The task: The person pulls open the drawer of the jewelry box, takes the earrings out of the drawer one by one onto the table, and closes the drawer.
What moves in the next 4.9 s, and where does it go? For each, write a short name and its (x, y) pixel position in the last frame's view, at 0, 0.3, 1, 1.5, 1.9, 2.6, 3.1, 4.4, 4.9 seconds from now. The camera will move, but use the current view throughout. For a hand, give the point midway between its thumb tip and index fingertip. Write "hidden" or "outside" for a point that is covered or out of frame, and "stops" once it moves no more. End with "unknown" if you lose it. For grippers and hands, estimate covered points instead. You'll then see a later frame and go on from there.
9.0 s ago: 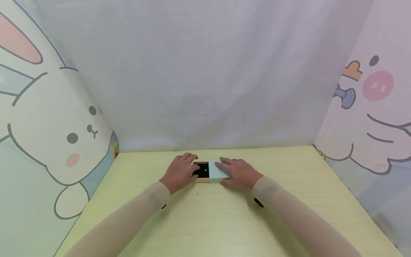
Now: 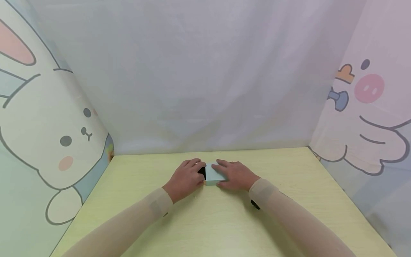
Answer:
left hand: (203, 183) (203, 185) (205, 192) (204, 194) (204, 195) (207, 196) (203, 186) (184, 177) (185, 177)

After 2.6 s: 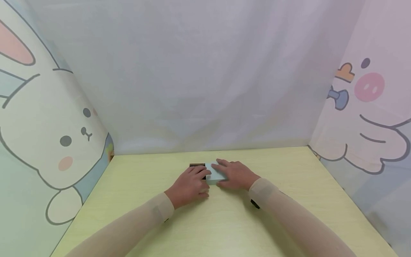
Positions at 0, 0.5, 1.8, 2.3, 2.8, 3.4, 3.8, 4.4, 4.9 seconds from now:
tan jewelry box drawer with black lining: (197, 173) (197, 173) (197, 173) (197, 173) (198, 174) (201, 174) (203, 174) (207, 174) hidden
left hand: (208, 196) (203, 185) (184, 177) (185, 177) (187, 178) (190, 178) (194, 178) (199, 178) (202, 179)

